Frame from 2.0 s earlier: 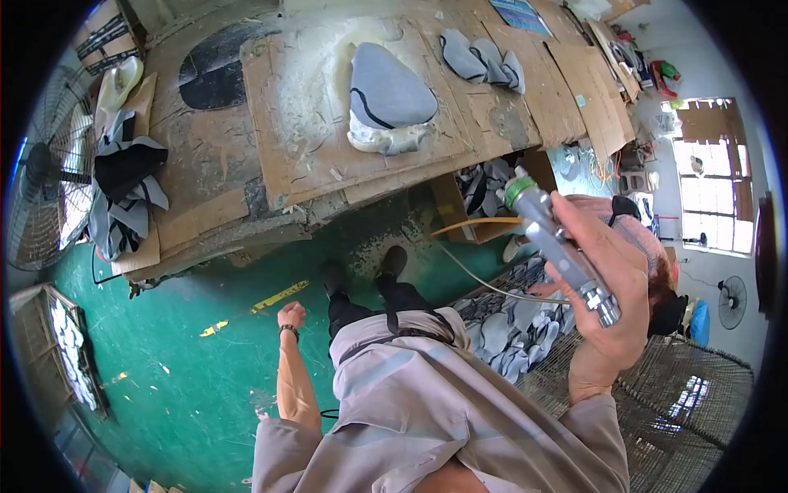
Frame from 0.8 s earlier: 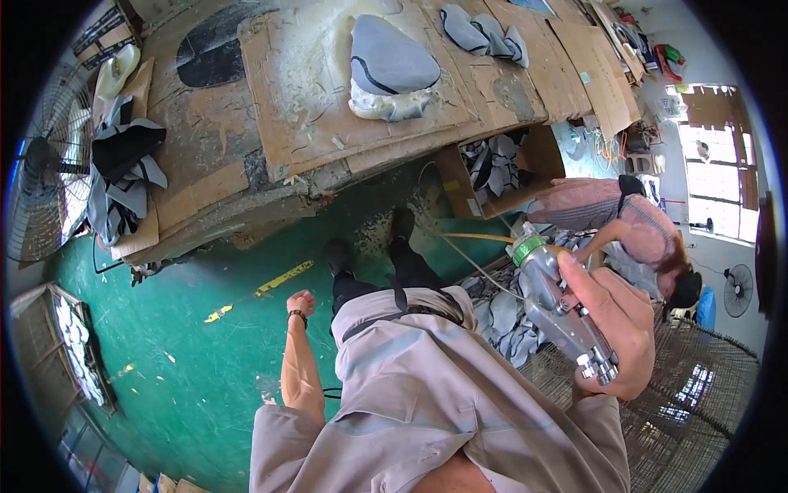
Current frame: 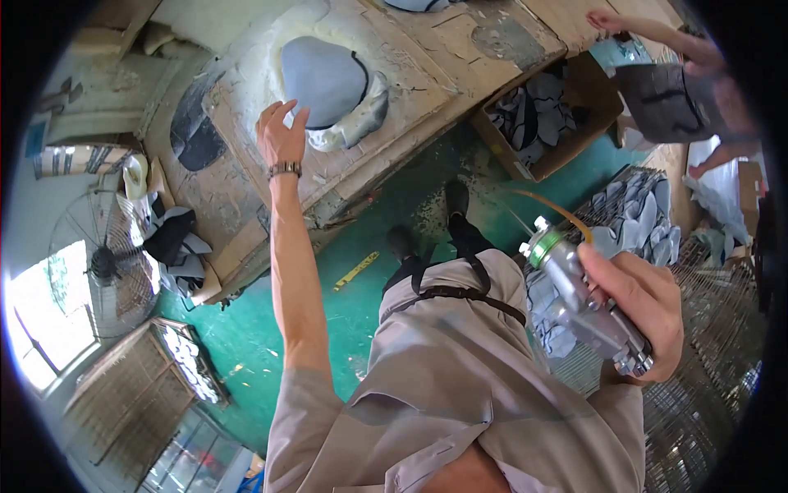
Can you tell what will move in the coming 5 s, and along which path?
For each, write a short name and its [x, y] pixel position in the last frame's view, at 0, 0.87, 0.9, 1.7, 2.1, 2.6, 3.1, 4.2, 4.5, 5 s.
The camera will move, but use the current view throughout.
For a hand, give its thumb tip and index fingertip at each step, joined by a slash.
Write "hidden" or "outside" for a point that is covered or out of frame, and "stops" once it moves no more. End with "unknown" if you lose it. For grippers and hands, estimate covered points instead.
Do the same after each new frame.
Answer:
metal spray gun with green collar: [582, 298] [615, 136] [611, 131] [525, 270] [563, 297] [616, 252] [639, 243] [647, 197] [571, 246] [465, 337]
gray saddle cover with black stripe: [324, 81] [324, 81] [324, 81] [324, 81] [324, 81] [324, 81] [325, 78] [496, 27] stops
left hand: [305, 112]/[294, 101] [311, 117]/[297, 108] [309, 116]/[295, 107] [375, 288]/[375, 286] [325, 233]/[323, 226] [316, 125]/[302, 113] [303, 102]/[294, 98] [495, 116]/[490, 102] [397, 237]/[392, 231] [369, 284]/[371, 280]
right hand: [583, 323]/[587, 249] [632, 144]/[604, 97] [625, 141]/[599, 93] [530, 293]/[532, 183] [565, 348]/[582, 236] [628, 276]/[616, 199] [645, 273]/[636, 196] [667, 256]/[640, 160] [579, 290]/[563, 197] [486, 356]/[463, 275]

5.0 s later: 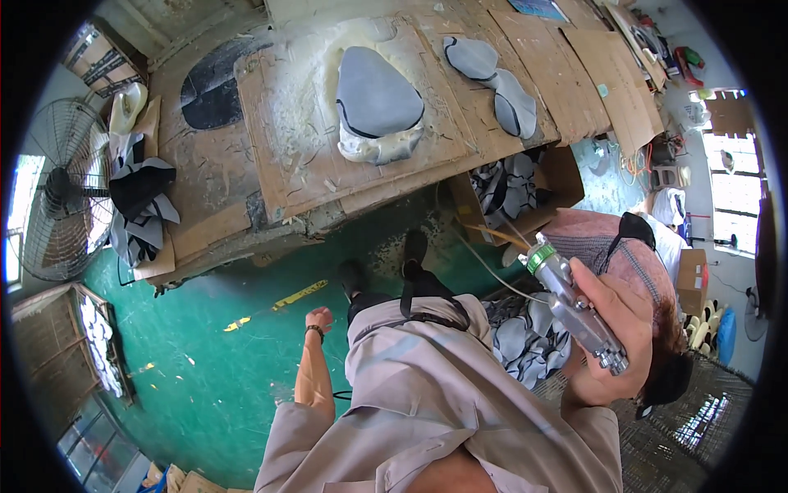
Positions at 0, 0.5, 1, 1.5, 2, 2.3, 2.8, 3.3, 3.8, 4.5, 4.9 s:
metal spray gun with green collar: [571, 303] [496, 339] [378, 397] [364, 447] [509, 393] [589, 318] [637, 235] [638, 197] [621, 172] [624, 214] [634, 219]
left hand: [325, 309]/[327, 305] [309, 299]/[313, 296] [316, 312]/[317, 308] [313, 308]/[315, 305] [315, 311]/[318, 306] [323, 261]/[318, 255] [399, 142]/[400, 114] [410, 152]/[407, 123] [402, 252]/[398, 240] [338, 154]/[327, 140] [354, 123]/[352, 115]
right hand: [576, 319]/[586, 256] [491, 358]/[509, 288] [432, 427]/[336, 358] [389, 448]/[349, 421] [512, 404]/[521, 359] [596, 331]/[594, 290] [650, 256]/[631, 219] [652, 207]/[629, 182] [624, 191]/[614, 146] [621, 229]/[625, 177] [639, 236]/[637, 199]

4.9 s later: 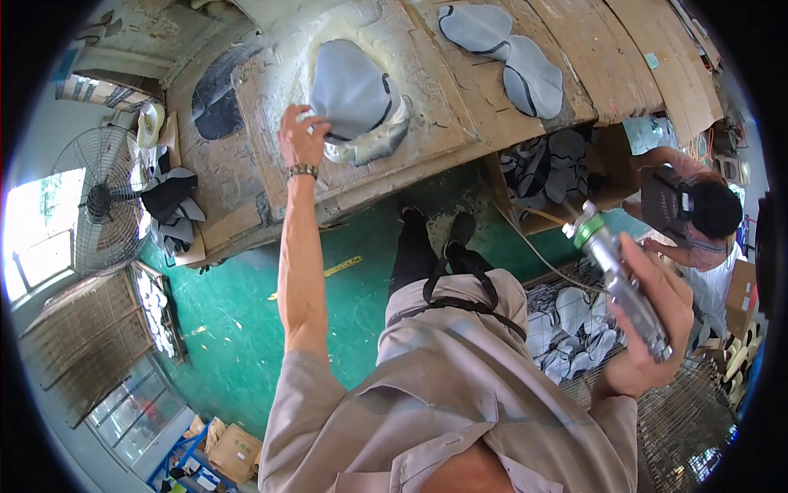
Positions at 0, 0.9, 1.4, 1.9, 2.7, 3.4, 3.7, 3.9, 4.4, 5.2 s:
metal spray gun with green collar: [618, 279] [611, 316] [605, 326] [604, 314] [389, 398] [434, 383] [377, 359] [382, 379] [309, 375] [263, 376]
gray saddle cover with black stripe: [351, 90] outside [573, 54] stops
left hand: [325, 128]/[323, 121] outside [552, 77]/[548, 53] [393, 220]/[392, 214] [355, 247]/[358, 241] [354, 287]/[356, 286] [345, 277]/[347, 276] [341, 274]/[345, 271] [340, 277]/[343, 275] [333, 280]/[337, 278]
right hand: [618, 309]/[633, 245] [599, 345]/[629, 280] [594, 343]/[626, 297] [595, 341]/[624, 281] [399, 427]/[401, 380] [417, 397]/[449, 335] [362, 377]/[395, 304] [388, 404]/[382, 337] [336, 403]/[283, 340] [294, 419]/[230, 340]

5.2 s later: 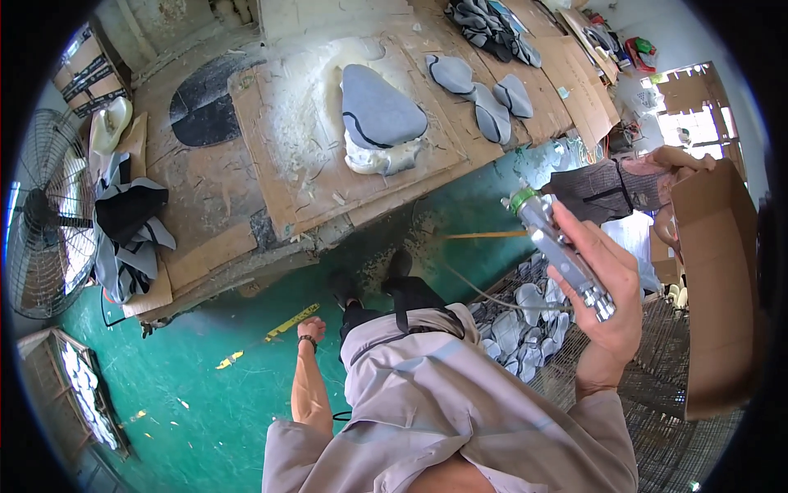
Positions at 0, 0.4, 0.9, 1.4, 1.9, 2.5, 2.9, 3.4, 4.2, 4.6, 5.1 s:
metal spray gun with green collar: [558, 250] [528, 209] [265, 205] [121, 196] [294, 294] [510, 228] [550, 189] [491, 302] [530, 362] [592, 256] [614, 190]
left hand: [317, 319]/[320, 317] [304, 306]/[303, 302] [209, 199]/[220, 208] [200, 184]/[222, 203] [207, 196]/[218, 212] [213, 231]/[230, 236] [298, 348]/[302, 353] [274, 309]/[276, 310] [283, 332]/[282, 334] [314, 222]/[311, 217] [410, 157]/[411, 128]
right hand: [579, 285]/[560, 200] [532, 237]/[518, 171] [285, 254]/[269, 144] [147, 234]/[167, 153] [195, 250]/[220, 245] [501, 256]/[515, 184] [551, 201]/[549, 144] [502, 317]/[499, 228] [530, 377]/[543, 322] [598, 268]/[590, 234] [624, 199]/[606, 179]

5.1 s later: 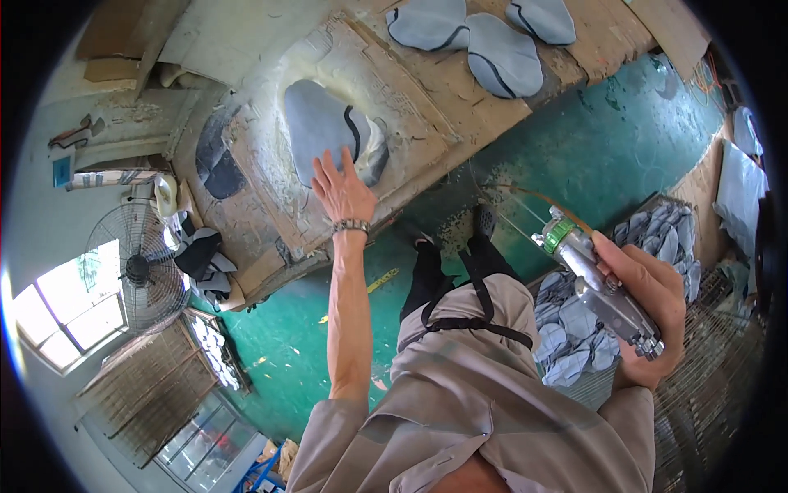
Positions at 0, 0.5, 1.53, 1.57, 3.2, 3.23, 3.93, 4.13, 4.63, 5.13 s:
metal spray gun with green collar: [597, 283] [544, 229] [504, 286] [516, 275] [651, 202] [649, 196] [656, 179] [654, 155] [652, 172] [653, 168]
gray saddle cover with black stripe: [323, 128] [323, 128] [323, 128] [323, 128] [324, 101] [323, 92] [475, 2] [486, 16] [496, 4] outside
left hand: [355, 181]/[344, 149] [369, 174]/[350, 147] [396, 298]/[397, 295] [397, 297]/[397, 293] [285, 115]/[280, 109] [282, 102]/[277, 97] [493, 43]/[475, 12] [499, 75]/[487, 42] outside [452, 15]/outside
right hand: [608, 320]/[595, 242] [539, 271]/[544, 173] [493, 335]/[504, 232] [502, 323]/[516, 213] [662, 266]/[647, 153] [662, 258]/[649, 147] [656, 210]/[658, 140] [652, 187]/[651, 114] [652, 204]/[650, 139] [655, 196]/[654, 137]

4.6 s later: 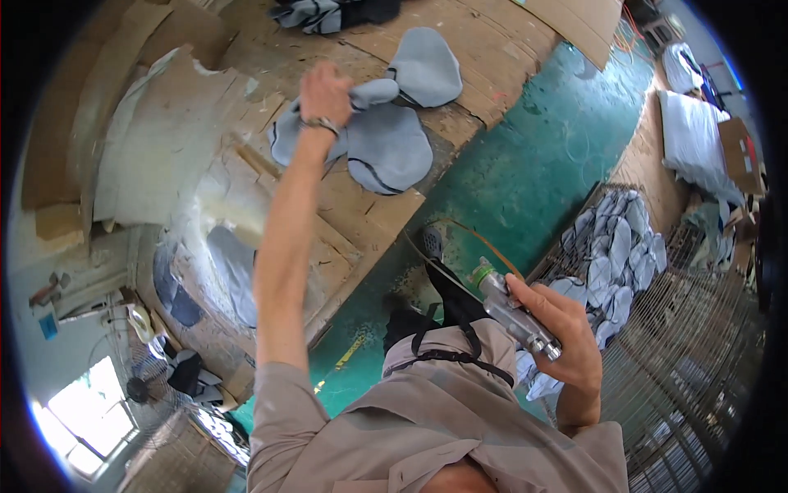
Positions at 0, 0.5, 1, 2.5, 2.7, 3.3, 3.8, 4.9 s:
metal spray gun with green collar: [513, 311] [526, 288] [413, 413] outside outside outside outside [450, 445]
gray saddle cover with black stripe: [359, 96] [341, 85] [354, 87] stops
left hand: [336, 93]/[339, 87] [324, 120]/[321, 88] [356, 275]/[353, 261] [360, 387]/[363, 381] [350, 386]/[352, 381] [334, 387]/[334, 381] [331, 385]/[332, 379] [288, 319]/[265, 300]
right hand: [517, 338]/[509, 279] [533, 311]/[526, 254] [443, 432]/[394, 383] outside outside outside outside [456, 472]/[443, 414]

